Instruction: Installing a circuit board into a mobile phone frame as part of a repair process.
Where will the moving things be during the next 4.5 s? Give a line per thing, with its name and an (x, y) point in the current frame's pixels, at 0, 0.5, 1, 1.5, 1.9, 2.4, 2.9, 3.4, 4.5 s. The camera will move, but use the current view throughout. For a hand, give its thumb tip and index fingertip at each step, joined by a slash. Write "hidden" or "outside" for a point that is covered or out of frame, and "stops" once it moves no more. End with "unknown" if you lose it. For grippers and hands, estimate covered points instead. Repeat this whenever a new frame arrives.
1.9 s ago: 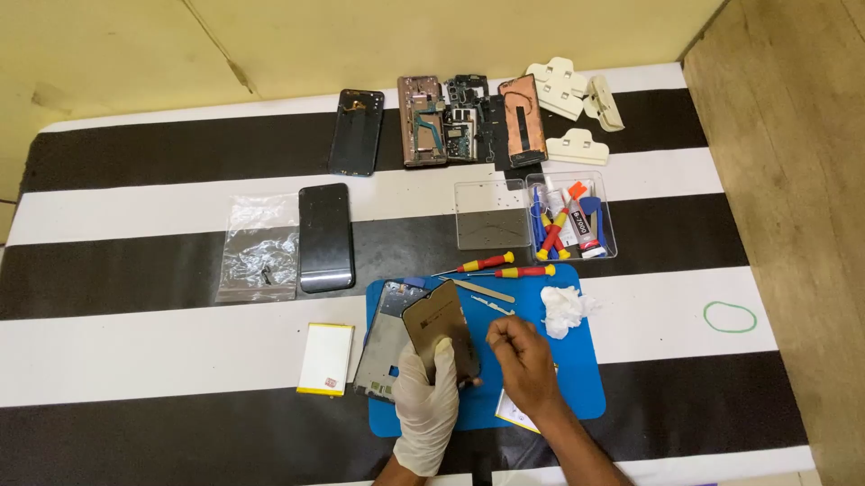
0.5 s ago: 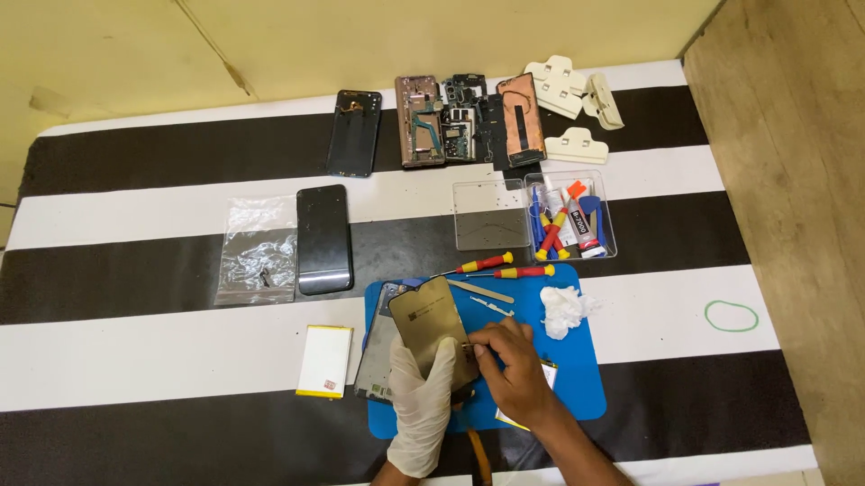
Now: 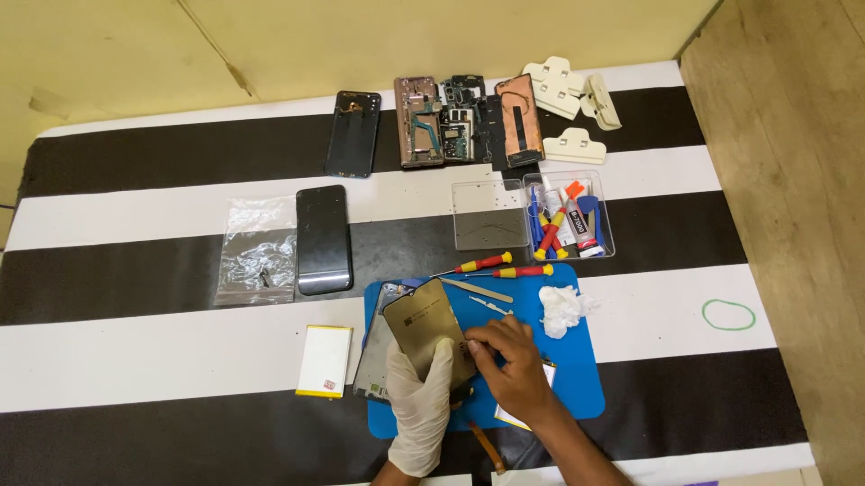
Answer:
left hand: (445, 345)/(426, 319) (448, 348)/(427, 326) (451, 352)/(427, 328) (451, 350)/(429, 329) (448, 350)/(426, 330) (456, 355)/(430, 331) stops
right hand: (470, 345)/(463, 344) (469, 346)/(462, 348) (470, 346)/(464, 348) (469, 344)/(463, 348) (468, 345)/(466, 336) (471, 347)/(471, 344) (478, 351)/(478, 351) stops

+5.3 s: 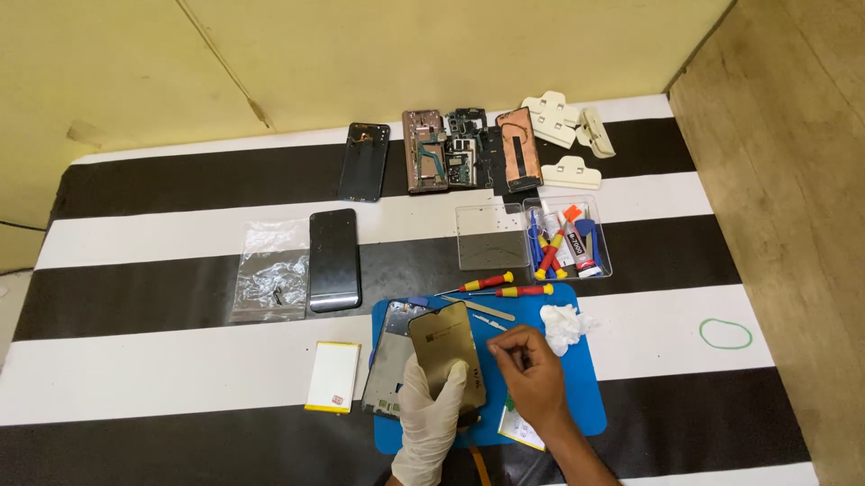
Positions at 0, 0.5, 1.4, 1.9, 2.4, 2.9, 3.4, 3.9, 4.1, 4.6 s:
phone display panel with metallic back and orange flex cable: (447, 358) (450, 360) (448, 359) (448, 359) (454, 362) (475, 370) (483, 377) stops
left hand: (460, 367)/(440, 339) (460, 364)/(443, 336) (458, 362)/(443, 336) (458, 364)/(445, 339) (465, 367)/(447, 337) (481, 375)/(475, 343) (490, 382)/(486, 346) (492, 384)/(485, 353) (492, 385)/(484, 355) (489, 383)/(479, 350)
right hand: (493, 347)/(497, 346) (508, 342)/(497, 343) (489, 354)/(491, 362) (483, 359)/(492, 361) (500, 347)/(503, 351) (505, 348)/(504, 332) (519, 341)/(521, 371) (522, 340)/(527, 369) (524, 346)/(538, 369) (509, 347)/(518, 374)

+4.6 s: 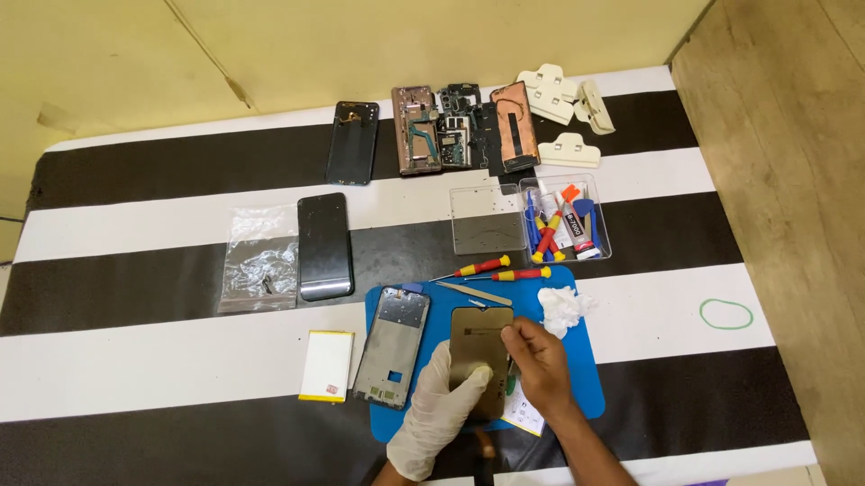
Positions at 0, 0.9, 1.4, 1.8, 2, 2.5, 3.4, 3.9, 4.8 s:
phone display panel with metallic back and orange flex cable: (480, 363) (473, 385) (475, 393) stops
left hand: (486, 368)/(476, 334) (468, 346)/(467, 323) (476, 344)/(472, 328) stops
right hand: (506, 331)/(515, 358) (507, 335)/(481, 327) (497, 335)/(494, 338) (504, 332)/(490, 334) (506, 332)/(488, 338) (500, 335)/(489, 343) (505, 335)/(491, 343) stops

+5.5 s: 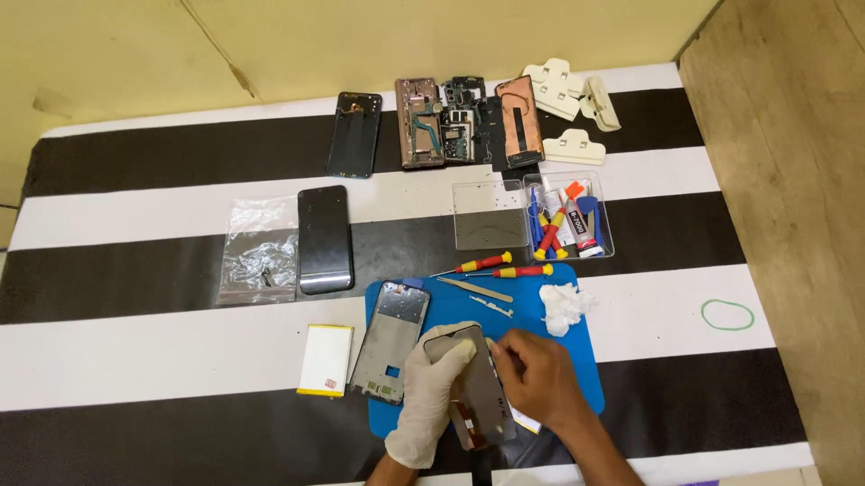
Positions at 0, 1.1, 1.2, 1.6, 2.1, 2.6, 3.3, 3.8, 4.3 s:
phone display panel with metallic back and orange flex cable: (470, 386) (460, 379) (461, 383) (463, 383) (461, 383) (460, 389) (429, 350) (432, 351) (443, 363)
left hand: (469, 342)/(466, 326) (455, 348)/(472, 316) (461, 343)/(483, 320) (481, 351)/(480, 319) (485, 348)/(486, 316) (461, 339)/(484, 309) (407, 286)/(418, 268) (409, 296)/(412, 269) (447, 316)/(448, 276)
right hand: (493, 349)/(503, 366) (485, 368)/(498, 385) (487, 374)/(499, 387) (487, 375)/(499, 388) (487, 376)/(498, 388) (488, 373)/(485, 379) (486, 391)/(477, 338) (481, 387)/(475, 358) (481, 387)/(469, 378)

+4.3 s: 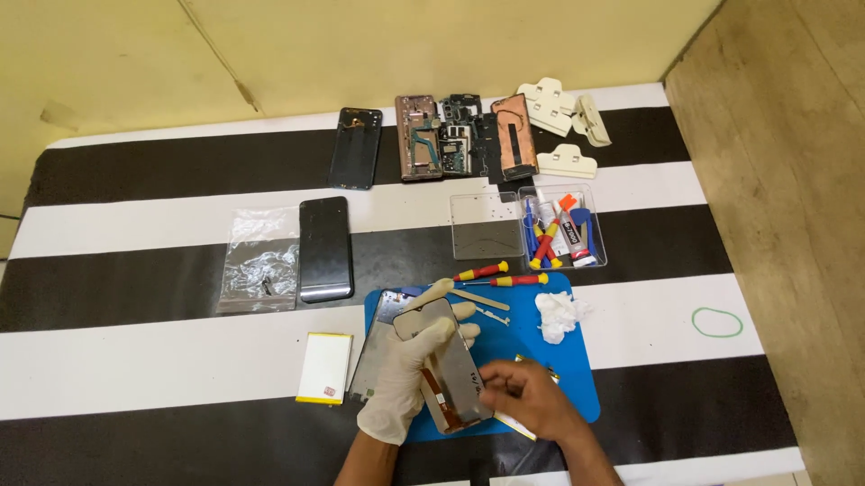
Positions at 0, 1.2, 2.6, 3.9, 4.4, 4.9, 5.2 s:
phone display panel with metallic back and orange flex cable: (443, 366) (465, 373) (464, 355) stops
left hand: (448, 319)/(448, 281) (481, 329)/(481, 319) (441, 316)/(444, 304) (441, 325)/(451, 323) (460, 326)/(466, 314) (452, 327)/(456, 312) (448, 328)/(451, 314)
right hand: (479, 392)/(467, 383) (489, 339)/(487, 336) (497, 332)/(490, 327) (493, 336)/(501, 349) (496, 336)/(497, 347) (489, 337)/(489, 343) (486, 341)/(487, 347)

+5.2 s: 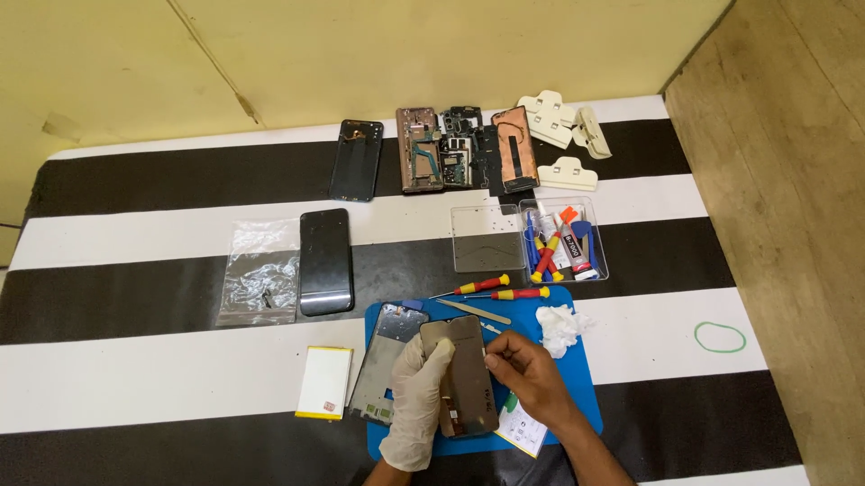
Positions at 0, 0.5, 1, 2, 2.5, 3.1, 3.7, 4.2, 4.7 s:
left hand: (448, 345)/(450, 330) (447, 342)/(452, 327) (448, 340)/(453, 327) (448, 338)/(451, 319) (451, 338)/(453, 324) (452, 338)/(452, 323) (473, 351)/(472, 334) (478, 351)/(475, 331) (462, 339)/(467, 328)
right hand: (487, 357)/(488, 363) (486, 358)/(487, 364) (485, 356)/(486, 361) (481, 355)/(483, 361) (480, 356)/(482, 362) (479, 359)/(481, 363) (487, 355)/(506, 375) (488, 353)/(507, 372) (485, 355)/(497, 371)

